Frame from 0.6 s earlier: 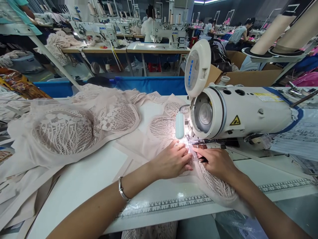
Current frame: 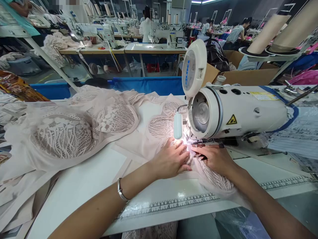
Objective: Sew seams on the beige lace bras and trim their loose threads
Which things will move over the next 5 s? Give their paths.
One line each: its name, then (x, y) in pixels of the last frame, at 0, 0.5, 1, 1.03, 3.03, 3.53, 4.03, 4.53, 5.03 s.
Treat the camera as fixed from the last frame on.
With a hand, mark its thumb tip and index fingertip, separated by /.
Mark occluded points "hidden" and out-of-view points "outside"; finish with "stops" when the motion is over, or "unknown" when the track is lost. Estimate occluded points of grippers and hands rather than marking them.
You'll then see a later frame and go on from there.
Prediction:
beige lace bra: (194, 159) (194, 157) (196, 159) (196, 159) (194, 172) stops
beige lace bra: (163, 119) (163, 119) (163, 119) (163, 119) (105, 119) (108, 120) (131, 172) (159, 237) outside
small thread snips: (202, 157) (201, 155) (206, 160) (206, 160) (169, 174) (151, 136) (183, 164) (198, 208) outside
left hand: (193, 170)/(187, 156) (193, 168)/(188, 154) (194, 169)/(189, 155) (194, 169)/(188, 156) (92, 96)/(114, 97) (94, 99)/(108, 92) unknown
right hand: (202, 155)/(190, 148) (206, 151)/(192, 147) (213, 159)/(194, 152) (213, 158)/(194, 152) (159, 168)/(162, 185) (151, 123)/(153, 131) (171, 154)/(163, 164) (187, 229)/outside outside

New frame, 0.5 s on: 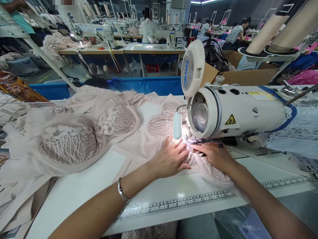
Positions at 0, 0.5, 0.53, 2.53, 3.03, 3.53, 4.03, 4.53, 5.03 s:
beige lace bra: (193, 157) (195, 158) (195, 158) (194, 169) stops
beige lace bra: (162, 119) (162, 119) (162, 119) (109, 118) (111, 119) (132, 169) (159, 235) outside outside
small thread snips: (201, 155) (205, 160) (205, 160) (168, 174) (151, 136) (183, 164) (197, 208) outside outside
left hand: (192, 168)/(188, 153) (194, 169)/(188, 155) (194, 169)/(188, 156) (91, 96)/(114, 98) (94, 100)/(107, 93) unknown
right hand: (205, 151)/(191, 147) (213, 158)/(194, 152) (213, 158)/(193, 152) (159, 168)/(162, 185) (151, 123)/(152, 131) (170, 154)/(162, 165) (186, 229)/outside outside outside

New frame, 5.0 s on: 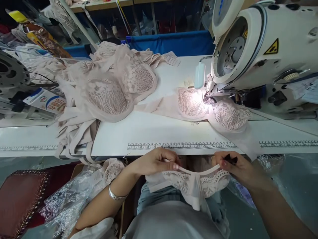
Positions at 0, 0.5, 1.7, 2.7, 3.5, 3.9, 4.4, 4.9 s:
beige lace bra: (195, 184) (195, 189) (211, 176) (199, 171) (206, 182) (210, 178) (212, 177) (213, 176)
small thread snips: (230, 160) (226, 157) (238, 191) (249, 182) (247, 184) (232, 182) (240, 175) (245, 175)
left hand: (183, 167)/(165, 170) (178, 153)/(164, 162) (217, 190)/(217, 179) (182, 161)/(180, 160) (208, 200)/(207, 173) (213, 174)/(202, 178) (213, 172)/(200, 176) (211, 171)/(199, 175)
right hand: (217, 158)/(226, 170) (218, 157)/(225, 169) (216, 183)/(219, 195) (230, 173)/(230, 179) (225, 179)/(231, 187) (214, 176)/(218, 172) (224, 169)/(226, 175) (224, 169)/(233, 179)

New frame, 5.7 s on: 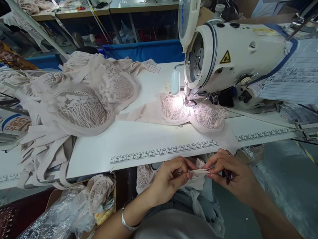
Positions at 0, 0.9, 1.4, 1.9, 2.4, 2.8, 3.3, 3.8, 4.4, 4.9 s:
beige lace bra: (198, 178) (197, 176) (197, 176) (198, 178) (196, 176) (197, 178) (196, 178) (197, 179) (197, 180) (204, 181)
small thread snips: (227, 176) (221, 170) (218, 167) (211, 164) (212, 164) (209, 165) (211, 163) (207, 165) (206, 163) (265, 177)
left hand: (193, 173)/(184, 180) (204, 178)/(199, 172) (204, 166)/(200, 169) (199, 168)/(200, 174) (201, 165)/(199, 163) (199, 166)/(197, 159) (202, 166)/(200, 170) (204, 167)/(202, 174) (203, 167)/(194, 163) (172, 177)/(175, 179)
right hand: (208, 170)/(215, 178) (205, 166)/(208, 166) (213, 163)/(210, 172) (199, 164)/(198, 167) (207, 159)/(204, 165) (198, 162)/(200, 168) (206, 161)/(202, 165) (200, 164)/(199, 169) (197, 161)/(200, 168) (245, 170)/(240, 173)

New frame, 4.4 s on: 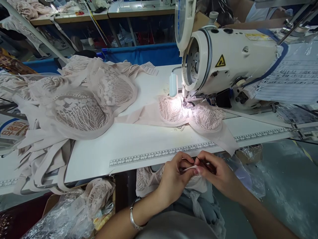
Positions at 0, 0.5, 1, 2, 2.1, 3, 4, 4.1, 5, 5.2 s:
beige lace bra: (196, 181) (202, 182) (189, 176) (187, 172) (186, 172) (196, 192) (201, 179) (201, 179) (198, 175) (193, 175)
small thread snips: (205, 164) (262, 177) (247, 161) (234, 163) (233, 161) (242, 181) (220, 172) (217, 170) (222, 170) (212, 170)
left hand: (202, 169)/(193, 165) (172, 179)/(174, 181) (166, 171)/(161, 168) (161, 168)/(156, 165) (160, 168)/(156, 165) (191, 202)/(193, 174) (207, 172)/(203, 176) (207, 172)/(205, 177) (200, 166)/(198, 170) (198, 163)/(197, 168)
right hand: (196, 162)/(199, 169) (242, 170)/(238, 173) (230, 159)/(230, 160) (217, 160)/(216, 160) (218, 157)/(217, 162) (218, 187)/(227, 190) (214, 162)/(206, 172) (212, 162)/(201, 171) (207, 165)/(206, 172) (201, 173)/(199, 173)

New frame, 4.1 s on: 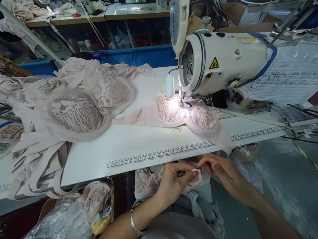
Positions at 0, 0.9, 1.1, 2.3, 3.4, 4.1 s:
beige lace bra: (197, 178) (194, 174) (190, 175) (176, 203) (156, 162) (156, 162)
small thread snips: (214, 169) (219, 169) (209, 169) (223, 183) (218, 107) (196, 119)
left hand: (204, 171)/(202, 176) (197, 165)/(196, 170) (195, 163)/(194, 168) (151, 200)/(138, 211) (181, 125)/(178, 126) (177, 118)/(180, 119)
right hand: (208, 161)/(199, 170) (204, 165)/(203, 172) (199, 172)/(197, 173) (199, 182)/(213, 192) (215, 104)/(210, 103) (203, 115)/(186, 112)

